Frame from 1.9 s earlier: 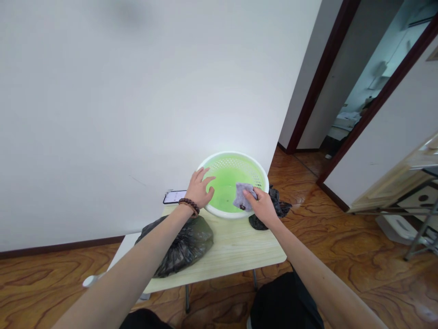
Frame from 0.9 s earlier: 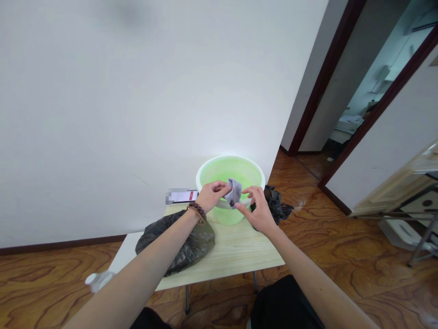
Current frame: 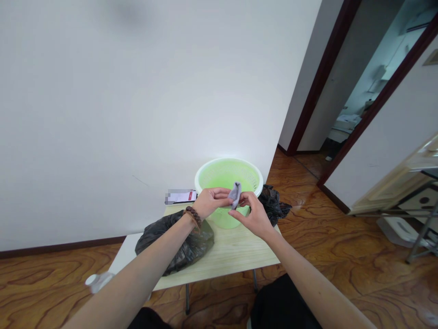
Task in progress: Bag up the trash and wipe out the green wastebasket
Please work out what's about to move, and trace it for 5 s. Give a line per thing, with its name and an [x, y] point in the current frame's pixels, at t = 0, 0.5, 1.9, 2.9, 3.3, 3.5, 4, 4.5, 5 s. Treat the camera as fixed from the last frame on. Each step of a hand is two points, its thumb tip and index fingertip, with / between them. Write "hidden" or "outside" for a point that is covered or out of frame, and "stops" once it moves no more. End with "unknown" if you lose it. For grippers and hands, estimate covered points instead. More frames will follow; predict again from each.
green wastebasket with white rim: [229, 185] [229, 185] [229, 185] [229, 185] [230, 188] [230, 189] [236, 206] [238, 207] [234, 197]
small gray cloth: [235, 194] [240, 196] [239, 203] [243, 205] [244, 189] [242, 200] [245, 240] [239, 252] [247, 240]
left hand: [233, 202]/[235, 193] [224, 192]/[224, 190] [233, 203]/[237, 197] [237, 206]/[236, 200] [215, 187]/[206, 175] [208, 191]/[198, 183] [207, 208]/[203, 206] [210, 203]/[207, 202] [208, 197]/[208, 196]
right hand: [235, 211]/[239, 201] [258, 193]/[256, 191] [249, 202]/[246, 194] [243, 210]/[242, 205] [249, 196]/[244, 189] [246, 204]/[242, 198] [250, 246]/[248, 239] [244, 247]/[242, 247] [251, 240]/[249, 238]

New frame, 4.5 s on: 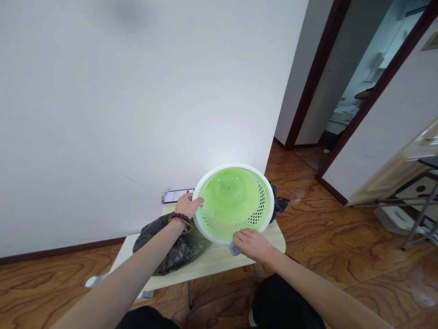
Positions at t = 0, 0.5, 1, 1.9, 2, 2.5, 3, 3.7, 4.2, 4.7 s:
green wastebasket with white rim: [233, 203] [228, 194] [227, 193] [236, 198] stops
small gray cloth: [235, 248] [242, 236] [243, 235] [256, 218] [259, 212] [250, 226] [248, 228] [233, 228] [235, 229] [252, 229]
left hand: [203, 200]/[201, 200] [200, 194]/[202, 194] [212, 166]/[214, 154] [233, 165]/[236, 153] [233, 166]/[235, 154] [234, 166]/[233, 157] [233, 167]/[231, 156] [232, 167]/[229, 157] [232, 167]/[228, 160] [232, 167]/[227, 163]
right hand: [240, 243]/[238, 243] [246, 236]/[244, 233] [249, 232]/[246, 233] [262, 222]/[260, 219] [264, 217]/[260, 214] [252, 228]/[248, 223] [249, 231]/[246, 221] [241, 235]/[233, 228] [240, 237]/[235, 228] [259, 233]/[252, 229]

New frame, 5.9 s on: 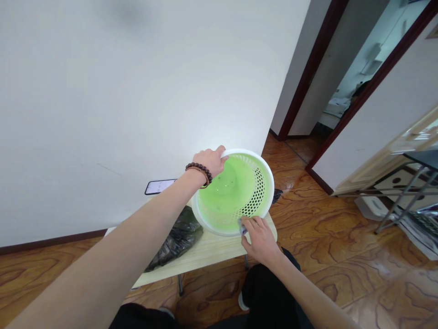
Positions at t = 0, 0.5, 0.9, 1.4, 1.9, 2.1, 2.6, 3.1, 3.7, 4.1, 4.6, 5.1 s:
green wastebasket with white rim: [233, 192] [227, 197] stops
small gray cloth: [242, 227] [251, 216] [247, 213] [246, 220] [235, 230] [244, 221] [231, 228] [226, 231] [223, 235] [231, 230] [226, 234] [229, 230]
left hand: [228, 158]/[221, 153] [203, 172]/[218, 150] [215, 162]/[221, 152] [220, 164]/[236, 151] [222, 165]/[239, 151] [223, 164]/[238, 150] [221, 164]/[237, 150] [219, 164]/[235, 150] stops
right hand: [245, 234]/[241, 222] [250, 229]/[249, 229] [251, 226]/[245, 225] [253, 227]/[241, 218] [241, 237]/[233, 223] [246, 231]/[239, 219] [238, 233]/[230, 223] [237, 236]/[228, 227] [227, 235]/[221, 231] [231, 238]/[227, 227] [231, 238]/[225, 226] [234, 233]/[228, 225]

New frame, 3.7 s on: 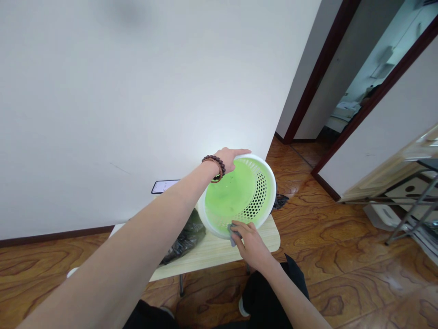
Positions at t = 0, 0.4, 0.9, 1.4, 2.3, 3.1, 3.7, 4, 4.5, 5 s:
small gray cloth: [233, 234] [240, 230] [235, 233] [238, 230] [233, 233] [231, 234] [231, 233] [231, 233] [242, 230] [238, 231]
right hand: [237, 234]/[230, 230] [240, 238]/[236, 226] [240, 237]/[234, 226] [243, 233]/[237, 224] [238, 238]/[232, 227] [236, 239]/[230, 228] [235, 239]/[229, 228] [235, 240]/[230, 228] [245, 234]/[240, 225] [240, 238]/[236, 227]

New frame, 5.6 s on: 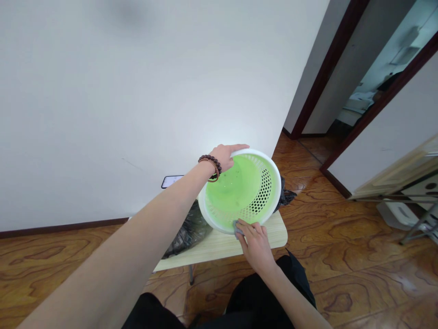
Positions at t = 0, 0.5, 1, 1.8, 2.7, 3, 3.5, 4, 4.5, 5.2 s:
small gray cloth: [237, 228] [223, 228] [230, 234] [241, 226] [223, 226] [247, 221] [245, 222] [243, 221] [248, 219] [230, 226]
left hand: [232, 159]/[244, 147] [231, 161]/[245, 148] [223, 166]/[223, 146] [236, 157]/[243, 150] [231, 159]/[233, 155] stops
right hand: [240, 234]/[235, 225] [219, 234]/[221, 221] [235, 235]/[228, 223] [236, 238]/[240, 217] [229, 233]/[225, 222] [251, 230]/[243, 220] [250, 230]/[243, 219] [246, 230]/[240, 220] [252, 229]/[244, 219] [238, 234]/[232, 222]

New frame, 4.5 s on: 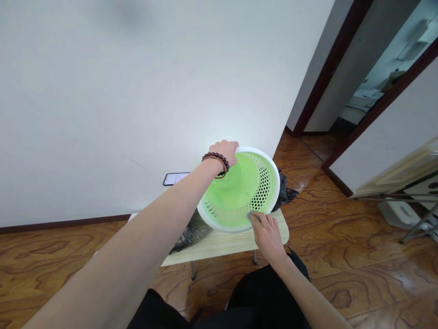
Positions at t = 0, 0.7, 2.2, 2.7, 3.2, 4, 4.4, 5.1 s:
small gray cloth: [251, 217] [234, 223] [239, 220] [242, 223] [232, 227] [249, 219] [226, 224] [239, 218]
left hand: [233, 157]/[235, 152] [233, 158]/[236, 151] [229, 157]/[232, 151] [229, 157]/[233, 151] [230, 157]/[233, 151] [226, 158]/[229, 152] [224, 159]/[227, 152] [216, 162]/[218, 155]
right hand: [255, 226]/[247, 216] [242, 231]/[235, 219] [242, 230]/[238, 219] [240, 233]/[239, 220] [238, 233]/[233, 219] [255, 231]/[246, 218] [236, 235]/[228, 221] [242, 226]/[237, 215]

